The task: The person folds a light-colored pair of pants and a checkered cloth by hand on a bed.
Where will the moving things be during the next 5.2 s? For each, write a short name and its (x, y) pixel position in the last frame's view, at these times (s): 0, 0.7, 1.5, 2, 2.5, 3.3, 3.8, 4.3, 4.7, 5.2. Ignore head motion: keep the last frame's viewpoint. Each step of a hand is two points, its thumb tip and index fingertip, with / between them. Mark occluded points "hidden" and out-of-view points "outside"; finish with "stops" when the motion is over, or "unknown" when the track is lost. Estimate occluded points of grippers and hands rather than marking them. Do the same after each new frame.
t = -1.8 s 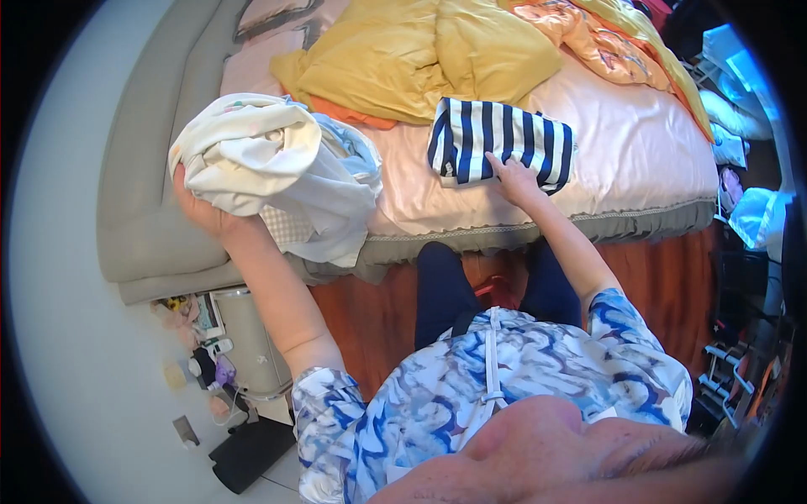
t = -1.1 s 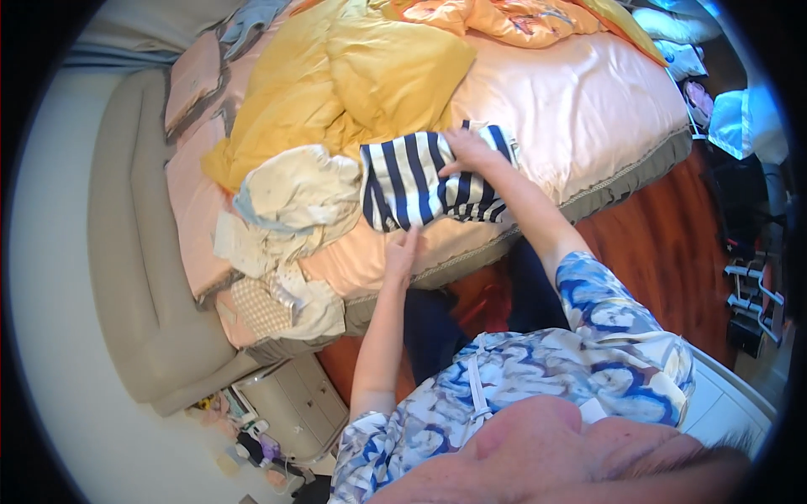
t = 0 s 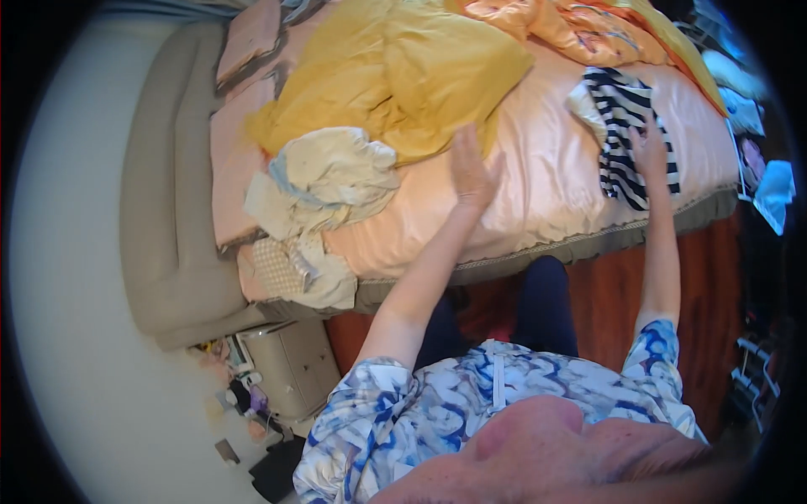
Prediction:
navy and white striped garment: (627, 134) (638, 149) stops
cream garment with light blue trim: (327, 179) (318, 200) (387, 309) (399, 336) (415, 341) (401, 356) (385, 346) (421, 288) (443, 272) (382, 279)
yellow and orange quilt: (401, 78) (334, 135) stops
left hand: (502, 156)/(468, 126) (365, 196)/(370, 188) (416, 280)/(422, 253) (412, 292)/(418, 263) (414, 297)/(423, 269) (358, 280)/(371, 264) (278, 260)/(293, 243) (282, 191)/(306, 193) (339, 174)/(359, 163) (196, 216)/(226, 194)
right hand: (631, 128)/(643, 114) (498, 253)/(497, 238) (468, 291)/(488, 230) (459, 308)/(474, 253) (468, 300)/(477, 262) (489, 273)/(483, 259) (545, 153)/(545, 166) (549, 73)/(553, 69) (537, 124)/(544, 121) (487, 239)/(508, 206)

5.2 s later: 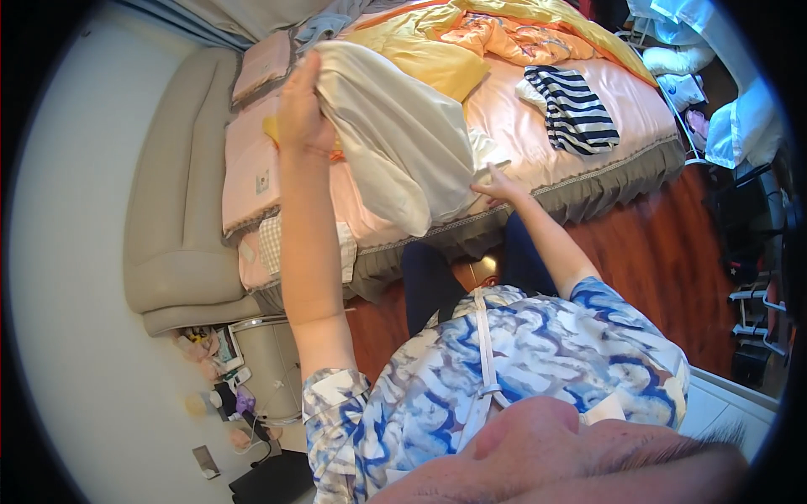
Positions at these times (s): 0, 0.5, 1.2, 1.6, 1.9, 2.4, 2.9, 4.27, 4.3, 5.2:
cream garment with light blue trim: (403, 136) (403, 110) (460, 158) (454, 172) (452, 170) (382, 120) (397, 141) (473, 196) (475, 195) (479, 214)
left hand: (315, 56)/(335, 53) outside (431, 181)/(433, 177) (453, 170)/(436, 153) (352, 149)/(359, 144) (241, 113)/(254, 105) (266, 122)/(282, 113) (436, 205)/(437, 190) (430, 202)/(433, 190) (448, 231)/(448, 206)
right hand: (471, 188)/(485, 168) (438, 186)/(432, 179) (492, 131)/(492, 144) (483, 164)/(484, 176) (511, 146)/(517, 153) (465, 11)/(472, 6) (479, 50)/(484, 49) (480, 195)/(465, 190) (487, 186)/(471, 180) (485, 174)/(473, 173)

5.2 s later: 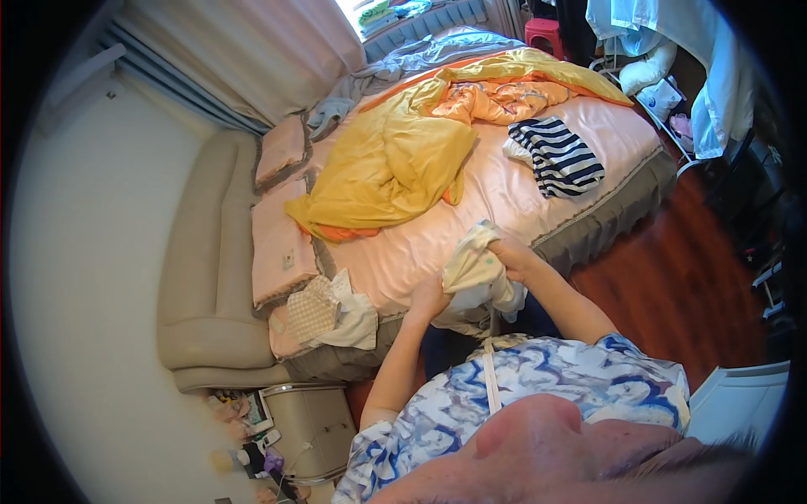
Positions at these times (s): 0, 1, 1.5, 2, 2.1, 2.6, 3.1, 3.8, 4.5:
cream garment with light blue trim: (479, 275) (481, 275) (487, 271) (467, 286) (470, 286) (468, 276) (446, 276) (436, 294) (467, 271)
left hand: (455, 294)/(453, 272) (460, 285)/(461, 263) (458, 269)/(463, 260) (423, 256)/(436, 244) (426, 263)/(437, 250) (467, 294)/(462, 271) (368, 259)/(388, 236) (383, 261)/(406, 246) (462, 278)/(463, 259)
right hand: (476, 238)/(466, 239) (481, 245)/(474, 239) (494, 223)/(486, 219) (471, 286)/(462, 266) (477, 266)/(467, 252) (449, 242)/(440, 240) (467, 232)/(477, 218) (454, 287)/(441, 278) (458, 218)/(451, 224)

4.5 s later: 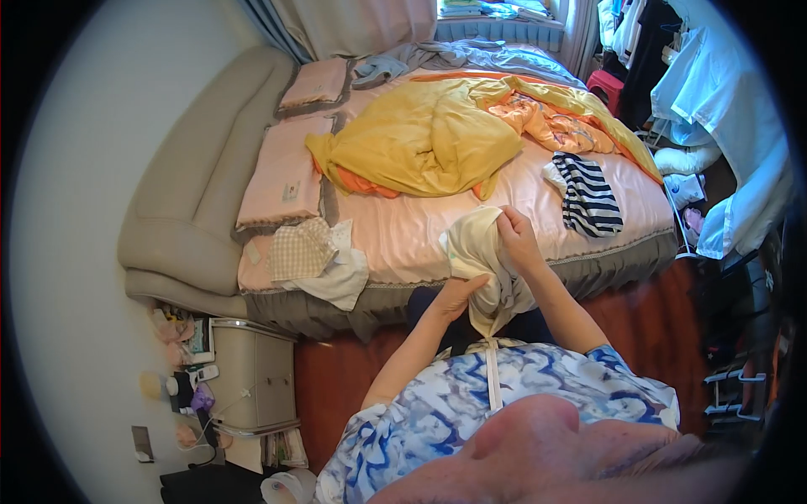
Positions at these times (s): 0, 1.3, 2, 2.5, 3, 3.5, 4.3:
cream garment with light blue trim: (485, 266) (483, 226) (493, 252) (495, 267) (465, 252) (471, 236) (454, 229)
left hand: (478, 271)/(480, 255) (471, 252)/(465, 237) (482, 279)/(476, 270) (475, 250)/(459, 220) (443, 216)/(440, 215) (435, 208)/(439, 211) (387, 204)/(406, 195)
right hand: (499, 214)/(489, 216) (505, 175)/(491, 171) (506, 209)/(496, 206) (496, 237)/(485, 227) (494, 254)/(503, 248) (524, 225)/(515, 230) (526, 180)/(526, 171)

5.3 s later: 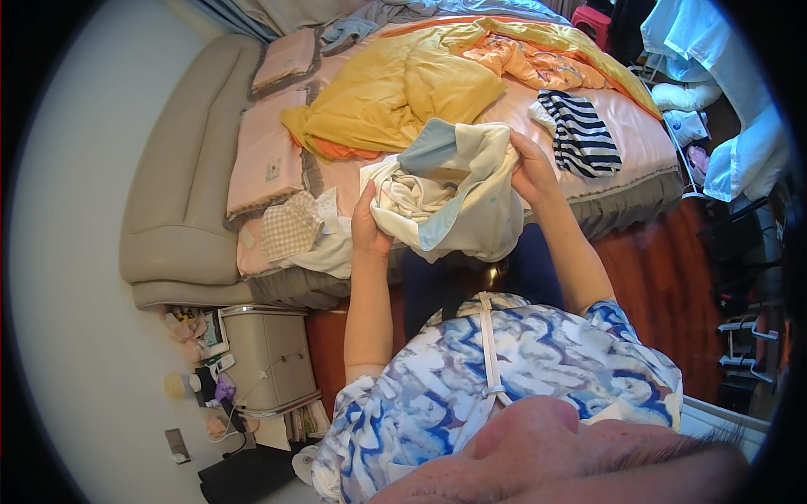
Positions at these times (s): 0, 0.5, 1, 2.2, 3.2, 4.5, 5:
cream garment with light blue trim: (448, 192) (439, 202) (439, 227) (435, 152) (454, 200) (431, 187) (458, 181)
left hand: (371, 181)/(390, 170) (397, 188)/(395, 166) (419, 216)/(423, 196) (346, 121)/(342, 111) (415, 147)/(438, 142) (379, 134)/(399, 126) (409, 143)/(412, 132)
right hand: (512, 131)/(493, 129) (487, 149)/(470, 151) (451, 206)/(449, 194) (519, 74)/(511, 73) (484, 164)/(480, 161) (538, 134)/(536, 120) (489, 118)/(477, 120)

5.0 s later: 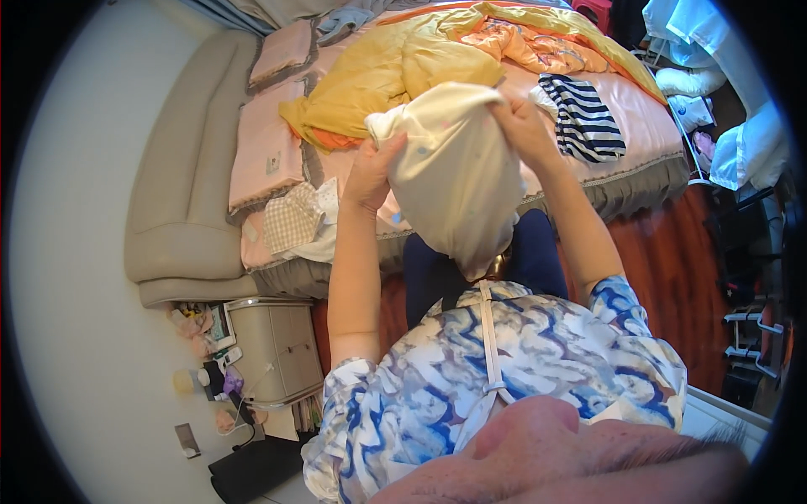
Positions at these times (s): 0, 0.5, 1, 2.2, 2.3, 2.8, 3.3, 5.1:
cream garment with light blue trim: (455, 171) (467, 145) (450, 134) (481, 178) (484, 176) (484, 174) (485, 192) (479, 230)
left hand: (402, 134)/(406, 122) (377, 136)/(367, 119) (341, 110)/(335, 101) (406, 168)/(398, 161) (451, 220)/(449, 215) (445, 196)/(450, 187) (487, 236)/(484, 213) (463, 187)/(466, 176)
right hand: (486, 105)/(474, 107) (530, 57)/(514, 42) (554, 44)/(542, 31) (489, 110)/(473, 111) (493, 110)/(479, 108) (503, 110)/(484, 111) (495, 128)/(475, 129) (460, 191)/(450, 195)

